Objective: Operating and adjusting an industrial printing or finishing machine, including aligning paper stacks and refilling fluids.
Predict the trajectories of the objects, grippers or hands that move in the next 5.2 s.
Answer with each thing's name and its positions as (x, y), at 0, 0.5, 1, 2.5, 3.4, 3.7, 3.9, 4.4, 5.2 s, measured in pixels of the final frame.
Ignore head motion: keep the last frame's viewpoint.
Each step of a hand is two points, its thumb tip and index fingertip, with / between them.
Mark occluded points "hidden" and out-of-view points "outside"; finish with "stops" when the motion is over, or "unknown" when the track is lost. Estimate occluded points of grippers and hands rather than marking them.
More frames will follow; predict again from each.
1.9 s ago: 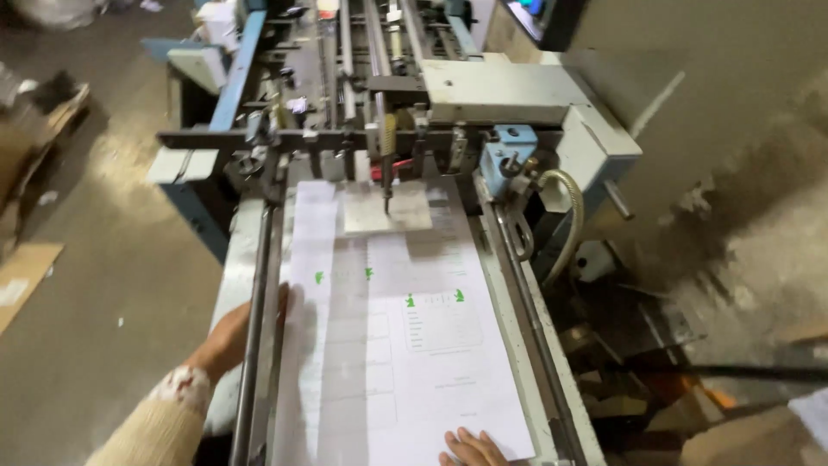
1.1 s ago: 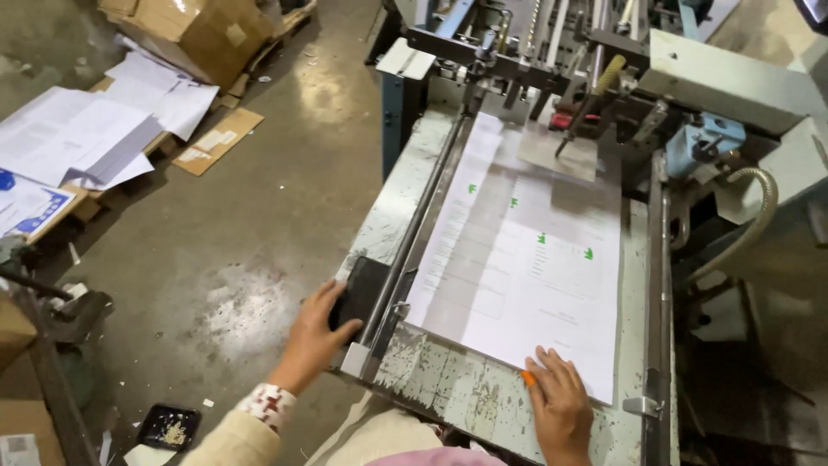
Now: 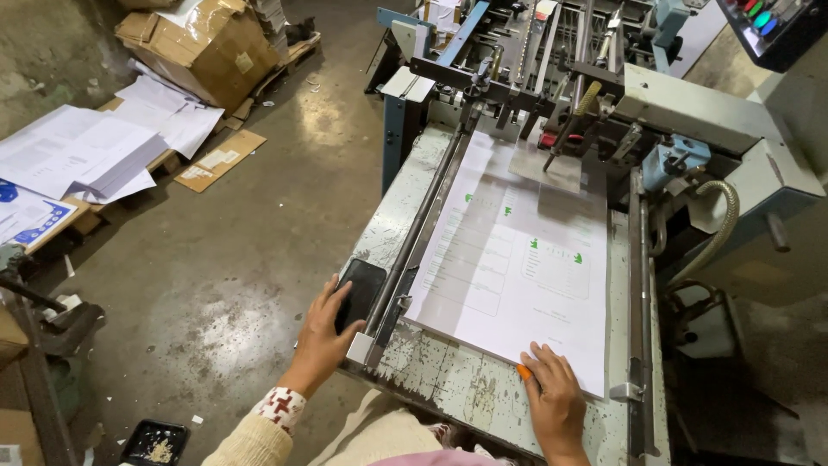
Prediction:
left hand: (361, 324)/(350, 282) (377, 349)/(369, 306) (382, 366)/(377, 320) (377, 368)/(374, 322) (376, 370)/(374, 322) (375, 371)/(374, 322) (376, 371)/(374, 322) (431, 294)/(458, 275) (504, 169)/(507, 152)

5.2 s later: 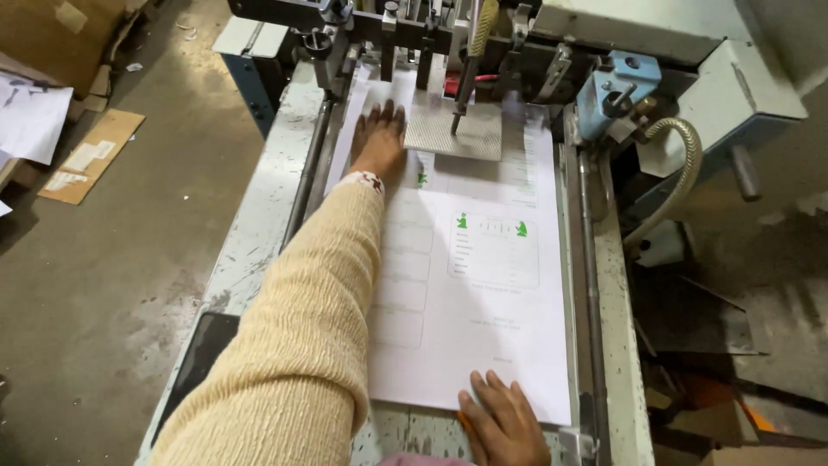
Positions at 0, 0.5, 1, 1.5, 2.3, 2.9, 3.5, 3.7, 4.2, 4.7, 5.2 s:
left hand: (402, 132)/(403, 106) (402, 110)/(407, 87) (403, 106)/(408, 87) (399, 103)/(410, 92) (401, 102)/(408, 91) (380, 159)/(388, 146) (278, 457)/(253, 356) outside/(236, 384) (311, 446)/(333, 391) (429, 402)/(450, 365) (404, 435)/(446, 393)
right hand: (456, 425)/(461, 393) (450, 433)/(460, 399) (455, 430)/(464, 400) (455, 428)/(463, 397) (456, 423)/(467, 394) (464, 419)/(468, 391) (473, 422)/(467, 395) (469, 423)/(465, 397) (470, 413)/(467, 385) (470, 399)/(470, 377) (494, 434)/(505, 381)

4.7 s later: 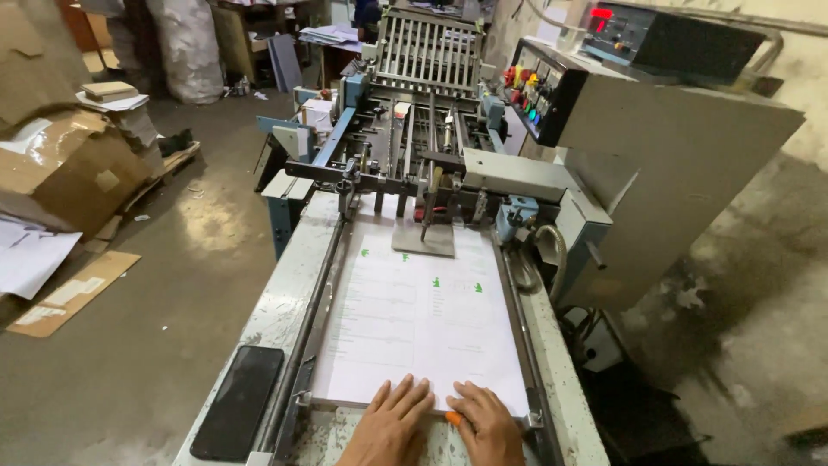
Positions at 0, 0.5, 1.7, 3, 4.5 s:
left hand: (419, 432)/(432, 395) (402, 441)/(432, 398) (431, 455)/(434, 401) (430, 447)/(434, 400) (421, 451)/(434, 407)
right hand: (450, 415)/(448, 398) (467, 412)/(470, 370) (481, 399)/(528, 350) (480, 404)/(525, 351) (479, 401)/(487, 360)

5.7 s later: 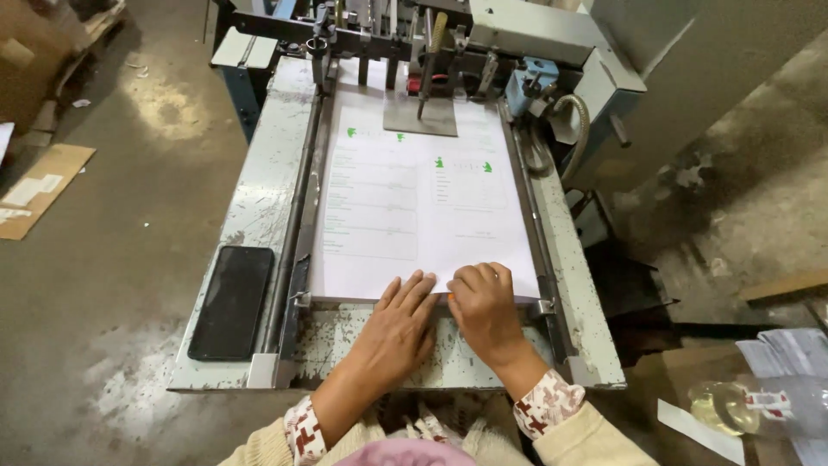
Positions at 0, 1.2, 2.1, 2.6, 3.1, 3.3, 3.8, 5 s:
white sheet with green print: hidden hidden hidden (424, 153) (419, 176) (421, 169) (421, 169) hidden
left hand: (438, 328)/(440, 291) (417, 333)/(441, 313) (397, 319)/(433, 293) (409, 325)/(433, 299) (404, 331)/(428, 300) (405, 328)/(430, 297) (418, 325)/(431, 291) (405, 326)/(429, 295)
right hand: (452, 293)/(449, 289) (466, 288)/(495, 243) (455, 294)/(451, 283) (468, 247)/(459, 230) (455, 277)/(447, 286) (451, 261)/(437, 267) (444, 265)/(425, 255) (446, 294)/(457, 261)

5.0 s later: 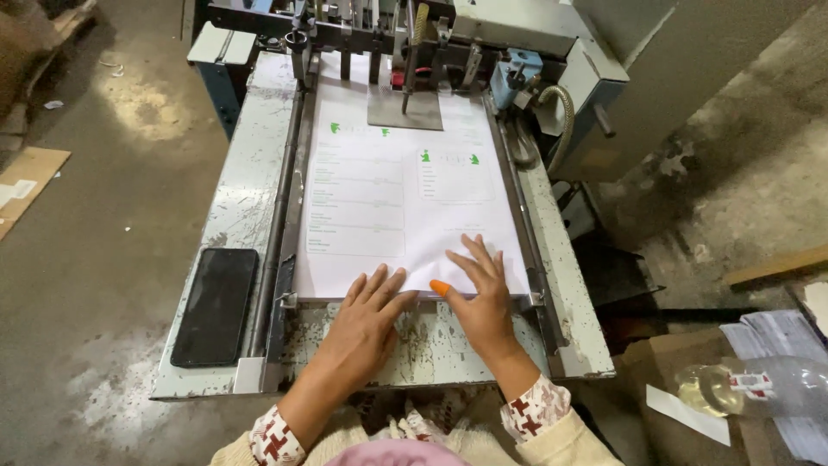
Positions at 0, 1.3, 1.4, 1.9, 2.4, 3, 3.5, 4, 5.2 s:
right hand: (434, 289)/(444, 255) (447, 288)/(465, 242) (444, 286)/(465, 239) (438, 280)/(464, 241) (425, 293)/(424, 278) (431, 299)/(431, 296) (446, 290)/(455, 253) (440, 286)/(460, 243) (439, 292)/(434, 278)

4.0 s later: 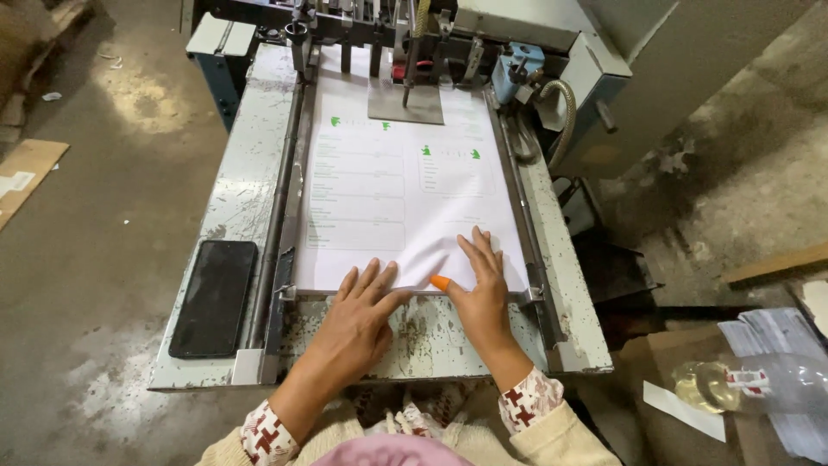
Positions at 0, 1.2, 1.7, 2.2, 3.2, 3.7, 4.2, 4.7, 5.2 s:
right hand: (438, 279)/(459, 236) (437, 285)/(432, 271) (439, 279)/(453, 240) (433, 274)/(458, 235) (432, 298)/(431, 294) (433, 284)/(429, 281) (434, 281)/(425, 273) (433, 270)/(423, 266) (452, 240)/(443, 222)

